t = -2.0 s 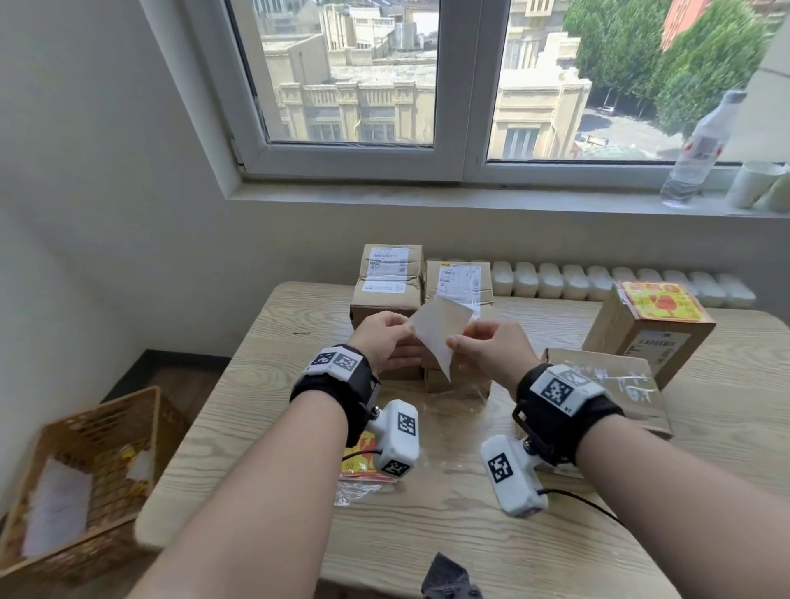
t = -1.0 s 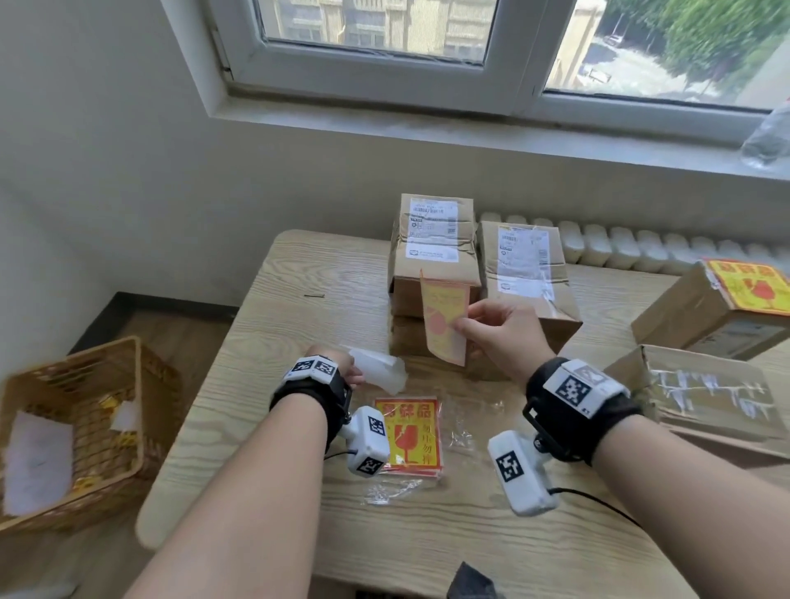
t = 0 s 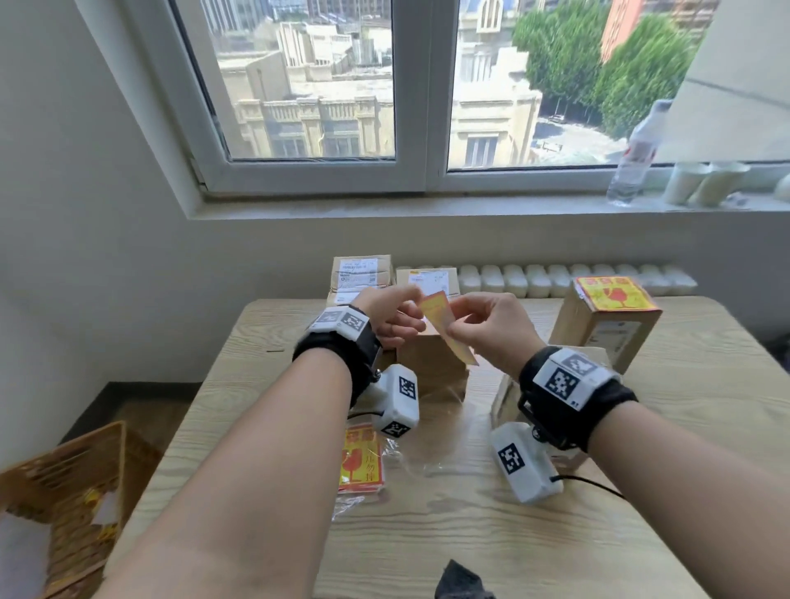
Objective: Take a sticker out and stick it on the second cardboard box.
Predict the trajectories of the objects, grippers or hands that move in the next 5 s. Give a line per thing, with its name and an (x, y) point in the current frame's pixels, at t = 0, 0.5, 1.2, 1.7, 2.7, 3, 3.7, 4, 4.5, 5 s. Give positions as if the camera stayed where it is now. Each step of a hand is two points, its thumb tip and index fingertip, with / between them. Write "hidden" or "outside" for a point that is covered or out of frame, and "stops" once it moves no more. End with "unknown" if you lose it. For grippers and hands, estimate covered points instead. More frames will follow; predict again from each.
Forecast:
red and yellow fragile sticker: (446, 326) (539, 313) (576, 359) (570, 367) (568, 373) (567, 374) (567, 375) (564, 375) (579, 365) (557, 298)
taped cardboard box: (518, 393) (518, 393) (518, 393) (518, 393) (518, 393) (518, 393) (518, 393) (574, 415) (586, 407) (562, 329)
left hand: (424, 297)/(419, 315) (505, 316)/(504, 314) (548, 363)/(530, 341) (541, 366)/(539, 359) (540, 365)/(544, 353) (554, 371)/(544, 351) (568, 403)/(546, 336) (559, 407)/(521, 330) (567, 412)/(559, 326) (546, 336)/(532, 272)
right hand: (442, 323)/(439, 320) (576, 317)/(580, 311) (612, 366)/(602, 359) (611, 368)/(590, 353) (609, 375)/(589, 358) (591, 384)/(587, 359) (576, 374)/(582, 340) (588, 373)/(604, 341) (605, 366)/(611, 336) (631, 315)/(615, 294)

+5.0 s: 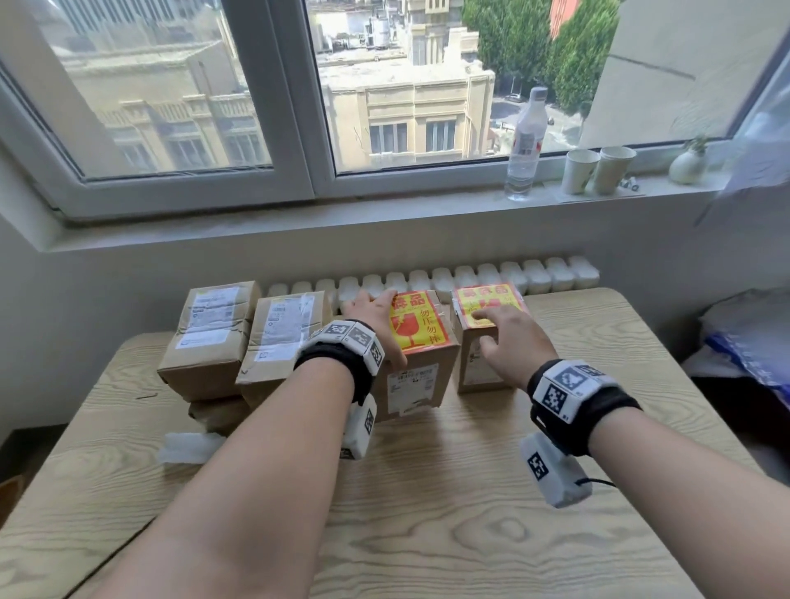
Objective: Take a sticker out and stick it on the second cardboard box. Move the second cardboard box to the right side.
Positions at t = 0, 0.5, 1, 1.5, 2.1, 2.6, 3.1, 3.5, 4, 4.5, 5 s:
red and yellow fragile sticker: (415, 321) (425, 309) stops
taped cardboard box: (415, 358) (423, 340) (422, 344) (423, 338) stops
taped cardboard box with shipping label: (284, 342) (284, 342) (284, 342) (297, 332) (307, 344) (310, 345) (302, 349) (333, 390) (404, 425) (415, 454) (414, 456)
left hand: (403, 367)/(394, 292) (409, 344)/(408, 283) (403, 353)/(398, 283) (307, 337)/(292, 305) (247, 327)/(261, 306) (251, 335)/(261, 316) (257, 285)/(240, 293) (270, 296)/(289, 335) (355, 405)/(349, 406) (368, 458)/(364, 446) (369, 458)/(362, 445)
right hand: (484, 336)/(473, 312) (471, 322)/(460, 307) (462, 325)/(452, 315) (384, 334)/(372, 330) (306, 345)/(329, 339) (306, 350)/(325, 343) (304, 312)/(324, 330) (348, 314)/(353, 383) (425, 391)/(433, 408) (439, 428)/(448, 441) (436, 441)/(446, 448)

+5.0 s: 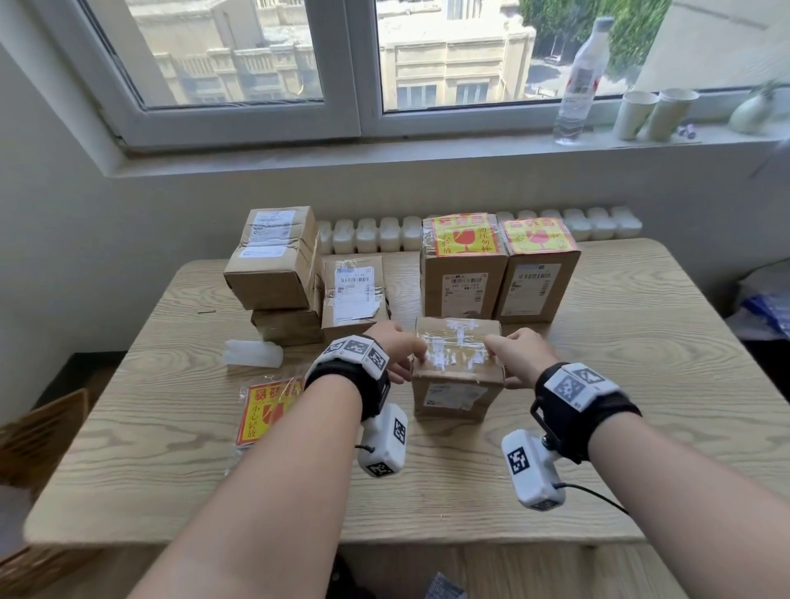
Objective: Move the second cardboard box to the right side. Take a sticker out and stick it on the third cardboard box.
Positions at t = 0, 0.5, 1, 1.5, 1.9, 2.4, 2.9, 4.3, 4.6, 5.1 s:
clear plastic bag of stickers: (267, 409) (267, 409) (267, 409) (268, 407) (268, 409) (266, 412) (272, 409) (282, 411) (279, 410) (294, 390)
left hand: (421, 356)/(414, 348) (337, 324)/(345, 320) (249, 363)/(249, 361) (255, 382)/(256, 375) (253, 388)/(254, 379) (255, 389)/(254, 380) (253, 389)/(254, 381) (271, 396)/(273, 385) (278, 378)/(279, 379) (310, 355)/(309, 352)
right hand: (485, 344)/(492, 351) (429, 279)/(423, 277) (349, 363)/(337, 368) (323, 393)/(309, 398) (298, 406)/(307, 390) (295, 408)/(302, 394) (299, 406)/(306, 391) (319, 388)/(312, 381) (320, 392)/(317, 388) (326, 373)/(331, 374)

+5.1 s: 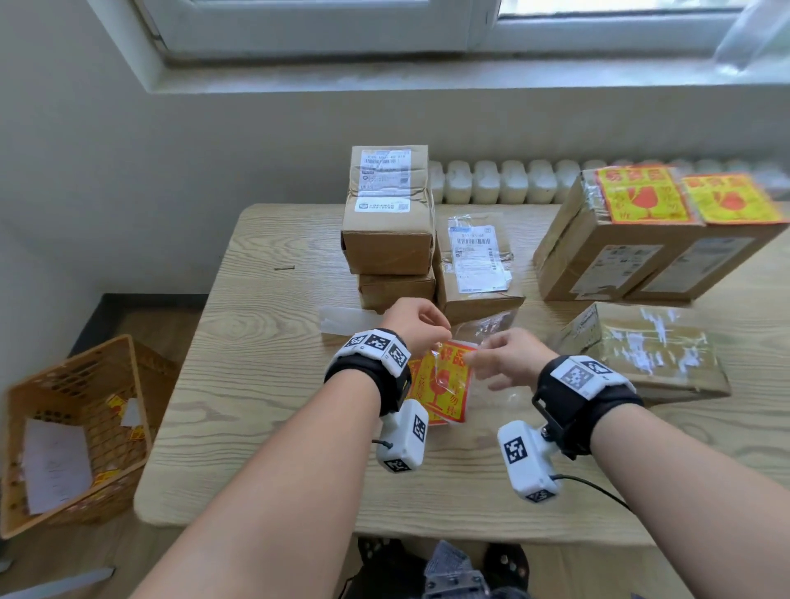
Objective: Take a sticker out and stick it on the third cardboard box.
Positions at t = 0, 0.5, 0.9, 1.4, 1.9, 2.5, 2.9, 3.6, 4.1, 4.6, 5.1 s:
clear plastic bag of stickers: (442, 380) (447, 400) (447, 393) (447, 388) (427, 395) (407, 396) (392, 403) (410, 396) stops
red and yellow fragile sticker: hidden hidden hidden hidden hidden (409, 392) (413, 395) (461, 369) (516, 311) (496, 289) (441, 327)
left hand: (447, 336)/(450, 333) (467, 361)/(458, 373) (456, 359)/(451, 366) (448, 353)/(451, 358) (409, 337)/(420, 354) (375, 363)/(378, 366) (366, 378)/(370, 380) (415, 385)/(399, 389) (451, 339)/(460, 332) (441, 320)/(445, 313) (442, 297)/(446, 288)
right hand: (464, 357)/(475, 361) (459, 377)/(467, 377) (472, 370)/(468, 370) (476, 367)/(488, 361) (456, 388)/(454, 381) (430, 375)/(433, 383) (422, 382)/(432, 389) (462, 365)/(466, 365) (517, 293)/(520, 280) (520, 267)/(535, 226) (434, 303)/(435, 294)

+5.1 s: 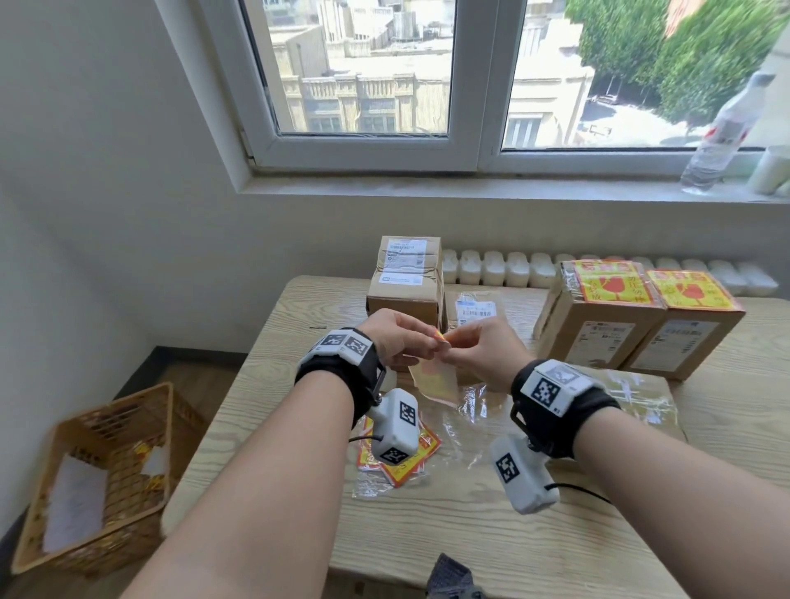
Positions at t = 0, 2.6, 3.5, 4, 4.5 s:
red and yellow fragile sticker: (436, 371) (432, 360) (605, 347) (650, 401) (642, 404)
white sticker backing paper: (434, 379) (383, 395) (363, 381) stops
left hand: (437, 346)/(440, 340) (370, 360)/(364, 366) (552, 352)/(557, 336) (603, 395)/(578, 369) (599, 396)/(573, 375)
right hand: (431, 351)/(433, 346) (461, 350)/(452, 362) (638, 364)/(632, 358) (675, 412)/(677, 404) (665, 414)/(670, 408)

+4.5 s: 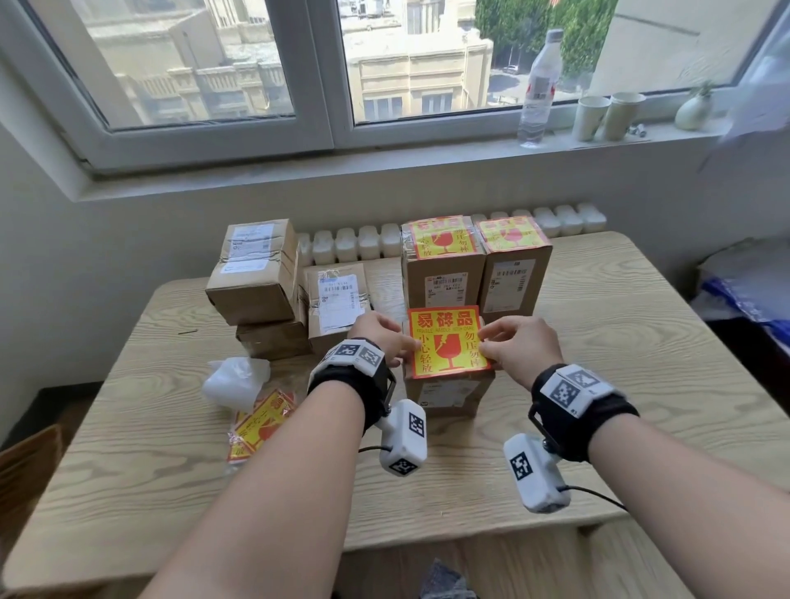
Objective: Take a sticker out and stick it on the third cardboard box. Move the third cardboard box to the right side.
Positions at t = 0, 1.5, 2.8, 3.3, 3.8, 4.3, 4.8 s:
taped cardboard box with shipping label: (448, 377) (448, 377) (532, 309) (512, 303) stops
small cardboard box with white label: (338, 305) (338, 305) (338, 305) (338, 305) (338, 305) (340, 304) (360, 328)
red and yellow fragile sticker: (447, 342) (448, 346) (535, 283) (516, 284) stops
left hand: (421, 343)/(401, 329) (443, 371)/(429, 303) (511, 300)/(508, 286) (445, 286)/(455, 287) (333, 308)/(332, 310) (353, 312)/(329, 303) (348, 324)/(333, 325)
right hand: (476, 347)/(475, 341) (446, 352)/(458, 308) (557, 290)/(559, 277) (514, 250)/(503, 246) (372, 301)/(373, 298) (364, 315)/(360, 320) (376, 338)/(386, 324)

